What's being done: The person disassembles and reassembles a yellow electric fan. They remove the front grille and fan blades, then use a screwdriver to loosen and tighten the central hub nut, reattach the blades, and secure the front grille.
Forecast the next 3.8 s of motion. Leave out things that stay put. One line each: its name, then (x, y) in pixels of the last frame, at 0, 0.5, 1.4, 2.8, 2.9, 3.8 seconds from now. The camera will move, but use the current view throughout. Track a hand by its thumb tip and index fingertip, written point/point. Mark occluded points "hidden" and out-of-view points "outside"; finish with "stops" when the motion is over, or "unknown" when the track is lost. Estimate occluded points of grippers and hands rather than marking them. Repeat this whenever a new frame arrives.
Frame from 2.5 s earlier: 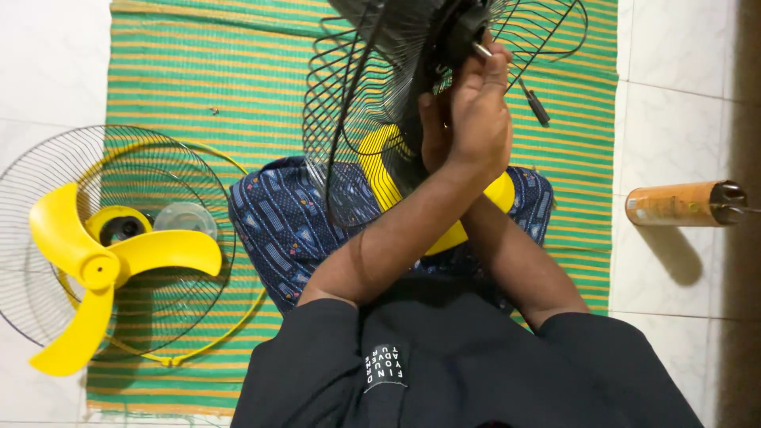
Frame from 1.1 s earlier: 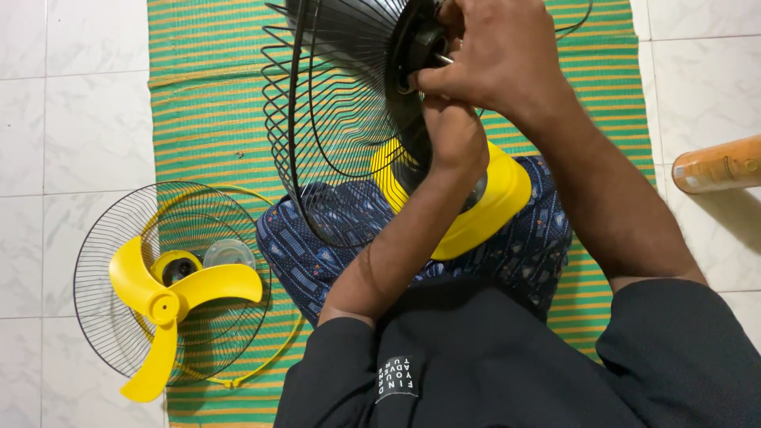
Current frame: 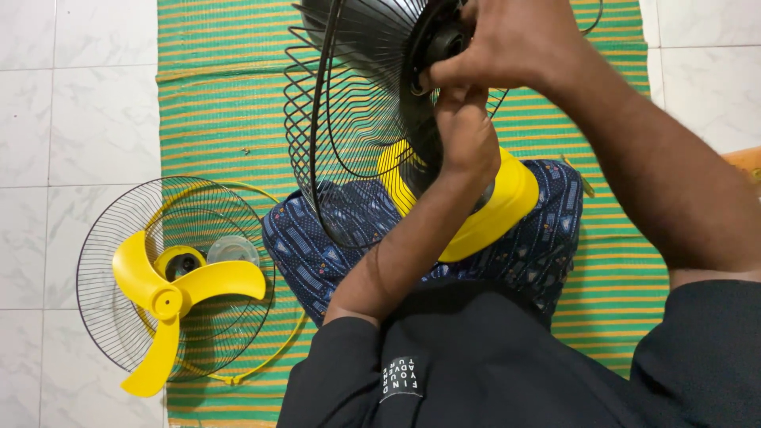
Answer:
left hand: (479, 77)/(484, 67) (476, 75)/(472, 48) (483, 82)/(476, 47) (471, 70)/(472, 43) (472, 66)/(479, 46) (486, 69)/(484, 44)
right hand: (440, 82)/(477, 41) (438, 90)/(488, 44) (433, 85)/(486, 45) (435, 67)/(485, 55) (437, 40)/(464, 59) (438, 74)/(486, 35)

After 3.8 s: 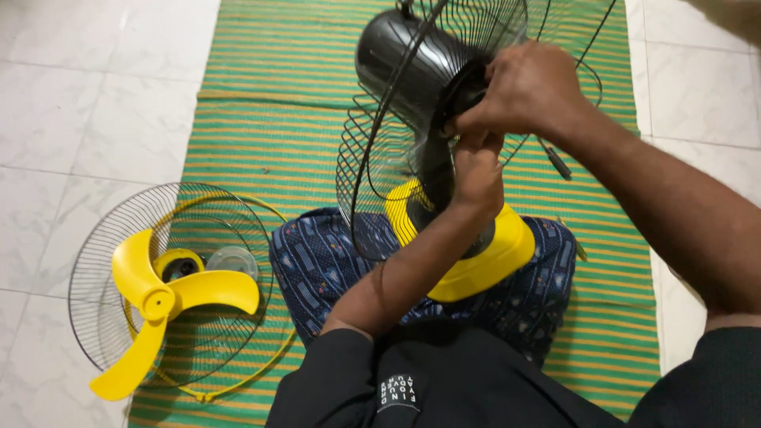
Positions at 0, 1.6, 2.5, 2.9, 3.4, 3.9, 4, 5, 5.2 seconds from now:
left hand: (502, 129)/(503, 108) (495, 120)/(506, 118) (491, 124)/(499, 116) (493, 127)/(500, 120) (498, 126)/(506, 115) (495, 131)/(500, 125) (495, 129)/(500, 120) (494, 125)/(498, 108) (496, 126)/(501, 108)

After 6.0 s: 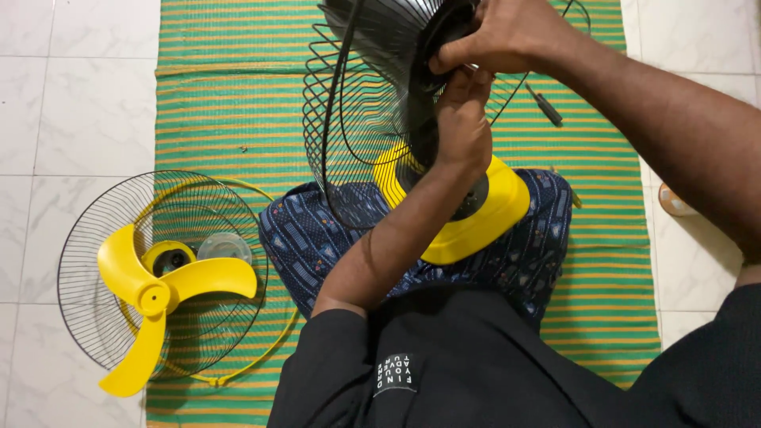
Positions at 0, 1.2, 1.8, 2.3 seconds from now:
yellow and black fan with rear grille: (419, 105) (437, 101) (431, 97) (426, 98)
black plastic hub nut: (453, 38) (450, 44) (447, 45) (435, 38)
left hand: (484, 73)/(492, 66) (419, 63)/(464, 64) (436, 100)/(458, 87) (323, 119)/(235, 84)
right hand: (441, 70)/(470, 36) (462, 61)/(478, 81) (467, 55)/(471, 80) (453, 35)/(456, 70)

